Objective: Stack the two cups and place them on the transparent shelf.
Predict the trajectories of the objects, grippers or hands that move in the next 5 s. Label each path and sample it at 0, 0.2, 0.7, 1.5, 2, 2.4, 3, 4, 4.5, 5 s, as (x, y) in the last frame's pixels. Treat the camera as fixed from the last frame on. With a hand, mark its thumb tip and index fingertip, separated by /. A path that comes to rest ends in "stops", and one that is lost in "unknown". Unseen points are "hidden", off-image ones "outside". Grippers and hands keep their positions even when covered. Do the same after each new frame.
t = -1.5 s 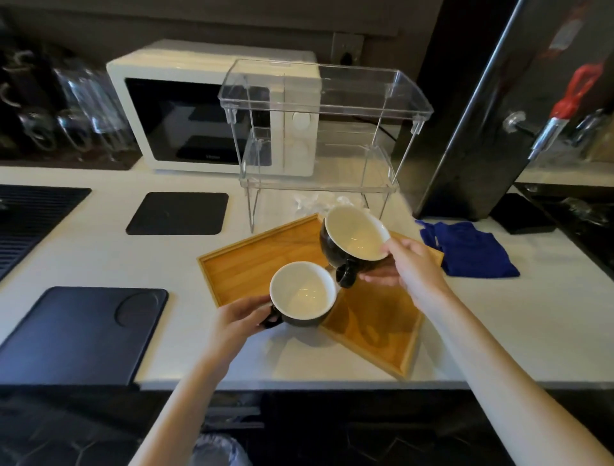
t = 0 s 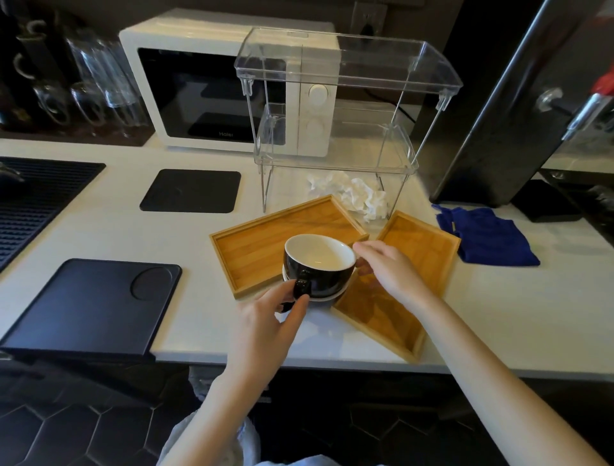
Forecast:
black cup with white interior: (317, 294) (317, 294) (317, 296) (340, 186) (355, 151) (359, 145) (360, 143) (378, 122) (381, 121) (382, 118)
black cup with white interior: (319, 265) (318, 264) (319, 262) (349, 142) (363, 110) (368, 104) (367, 102) (385, 85) (390, 86) (393, 82)
left hand: (305, 295)/(305, 276) (303, 294)/(303, 273) (284, 261)/(294, 266) (319, 127)/(322, 152) (335, 98)/(333, 128) (342, 98)/(336, 125) (336, 145)/(334, 125) (379, 128)/(366, 104) (371, 120)/(363, 108) (365, 116)/(369, 100)
right hand: (354, 241)/(349, 248) (352, 249)/(344, 247) (353, 249)/(340, 253) (387, 153)/(376, 152) (393, 112)/(382, 114) (394, 109)/(384, 110) (432, 136)/(434, 125) (399, 167)/(403, 159) (398, 167)/(408, 156) (398, 169)/(412, 156)

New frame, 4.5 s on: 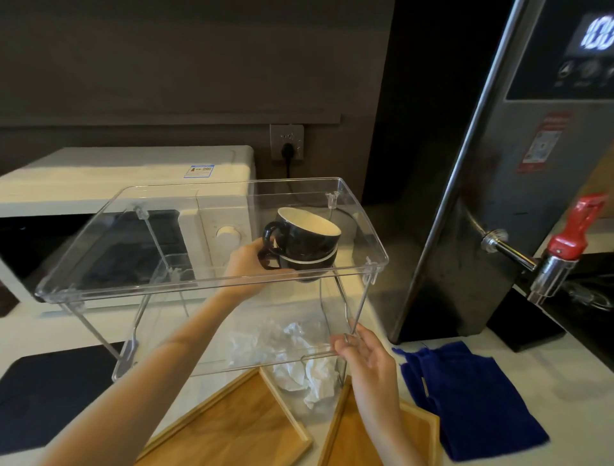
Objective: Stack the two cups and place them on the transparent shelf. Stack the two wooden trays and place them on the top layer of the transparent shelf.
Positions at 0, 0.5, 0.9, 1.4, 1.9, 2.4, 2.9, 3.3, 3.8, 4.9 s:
rectangular wooden tray: (369, 444) (369, 444) (369, 444) (369, 444) (369, 444) (369, 444) (369, 444) (369, 444) outside (224, 435)
left hand: (293, 268)/(283, 252) (284, 267)/(286, 246) (263, 240)/(266, 228) (264, 239)/(266, 229) (281, 264)/(269, 250) (301, 275)/(277, 245) (252, 322)/(252, 308) outside outside outside
right hand: (333, 341)/(344, 323) (334, 344)/(349, 322) (334, 344)/(346, 322) (334, 345)/(346, 321) (334, 344)/(346, 322) (335, 343)/(347, 319) (347, 382)/(353, 354) outside outside outside

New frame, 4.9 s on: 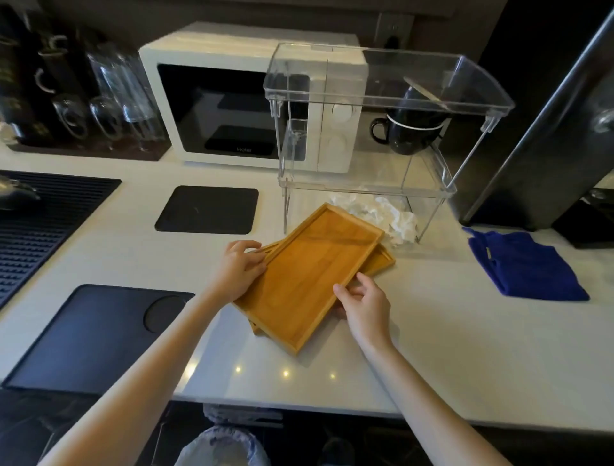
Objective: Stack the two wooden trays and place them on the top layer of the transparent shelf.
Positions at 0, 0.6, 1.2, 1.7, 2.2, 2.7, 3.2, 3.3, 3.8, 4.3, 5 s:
rectangular wooden tray: (309, 274) (314, 289) (344, 296) (345, 299) (355, 297) (364, 291) (349, 151) (359, 116) (399, 55) (383, 75) (363, 80)
rectangular wooden tray: (302, 279) (302, 286) (329, 316) (343, 311) (354, 319) (362, 340) (353, 192) (368, 144) (420, 62) (404, 79) (393, 83)
left hand: (267, 259)/(270, 258) (266, 284)/(259, 272) (309, 333)/(307, 316) (310, 319)/(306, 314) (317, 329)/(329, 333) (342, 400)/(336, 343) (350, 224)/(311, 166) (368, 134)/(327, 116) (432, 6)/(409, 37) (409, 29)/(391, 79) (410, 20)/(418, 38)
right hand: (336, 284)/(354, 270) (346, 295)/(354, 278) (384, 300)/(381, 277) (380, 307)/(382, 282) (400, 306)/(391, 278) (434, 319)/(418, 279) (447, 131)/(420, 98) (452, 77)/(429, 48) (472, 11)/(443, 5) (441, 25)/(412, 23) (409, 49)/(383, 44)

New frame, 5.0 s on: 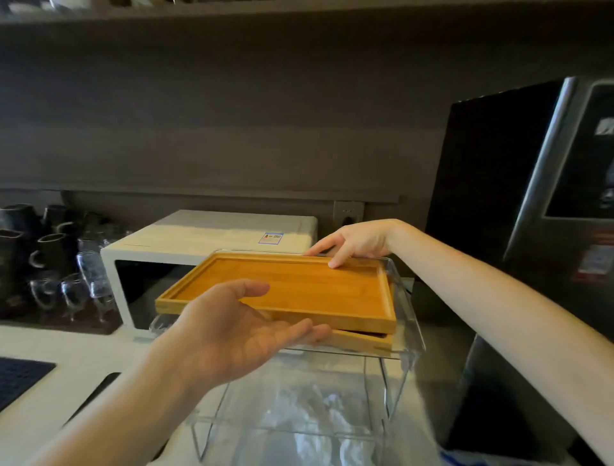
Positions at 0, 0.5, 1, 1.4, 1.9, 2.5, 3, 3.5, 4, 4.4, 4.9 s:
rectangular wooden tray: (288, 286) (284, 286) (278, 288) (273, 288) (272, 284) (268, 283) (268, 283) (268, 283) (275, 278) (280, 275) (283, 272)
rectangular wooden tray: (293, 315) (287, 310) (278, 322) (271, 320) (269, 314) (265, 314) (265, 314) (265, 314) (265, 314) (274, 308) (276, 305)
left hand: (277, 285)/(300, 287) (277, 283)/(301, 297) (189, 306)/(202, 295) (189, 316)/(187, 302) (188, 315)/(180, 304) (172, 315)/(159, 277) (247, 361)/(241, 327) (258, 334)/(247, 319) (192, 299)/(189, 269) (198, 296)/(196, 266) (200, 301)/(195, 252)
right hand: (324, 266)/(304, 257) (320, 263)/(301, 254) (364, 266)/(354, 255) (381, 346)/(390, 335) (368, 328)/(372, 311) (394, 327)/(404, 289) (352, 362)/(369, 344) (351, 353)/(370, 344) (372, 317)/(385, 285) (366, 306)/(374, 275) (364, 310)/(374, 267)

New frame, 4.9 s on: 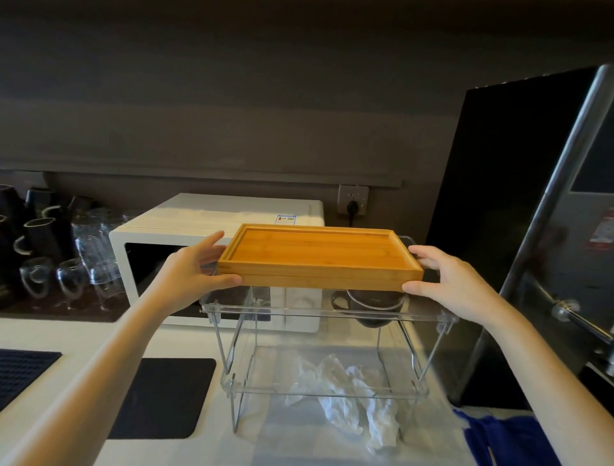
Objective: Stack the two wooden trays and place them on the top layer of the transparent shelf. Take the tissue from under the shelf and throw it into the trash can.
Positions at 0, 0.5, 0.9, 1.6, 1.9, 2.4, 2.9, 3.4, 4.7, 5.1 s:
rectangular wooden tray: (319, 249) (318, 248) (318, 249) (317, 249) (318, 247) (301, 240) (301, 240) (301, 240) (301, 240) hidden
rectangular wooden tray: (319, 279) (318, 279) (318, 280) (318, 280) (319, 279) (302, 272) (302, 272) (302, 272) (302, 272) hidden
crumpled white tissue: (331, 389) (331, 389) (331, 389) (331, 389) (331, 389) (331, 389) (331, 389) (311, 383) hidden outside
crumpled white tissue: (380, 417) (380, 417) (380, 417) (380, 417) (380, 417) (380, 417) (380, 417) (364, 382) hidden outside
left hand: (239, 277)/(228, 230) (234, 274)/(231, 254) (231, 272)/(224, 260) (225, 270)/(219, 267) (226, 271)/(219, 268) (252, 317)/(252, 294) (331, 462)/(334, 450) (337, 408)/(332, 374) unknown
right hand: (399, 282)/(404, 242) (406, 284)/(415, 281) (409, 280)/(409, 279) (417, 288)/(417, 271) (416, 289)/(414, 272) (424, 300)/(422, 277) (386, 451)/(373, 436) (376, 422)/(367, 389) unknown

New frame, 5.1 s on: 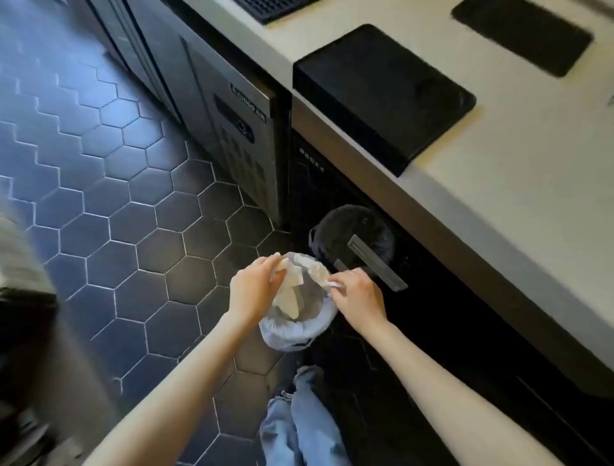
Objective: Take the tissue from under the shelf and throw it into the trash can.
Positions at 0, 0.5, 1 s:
crumpled white tissue: (319, 274) (303, 288) (299, 296)
left hand: (283, 264)/(281, 252) (282, 299)/(282, 288) (284, 313)/(282, 308)
right hand: (333, 286)/(329, 278) (312, 296)/(311, 293) (310, 306)/(310, 305)

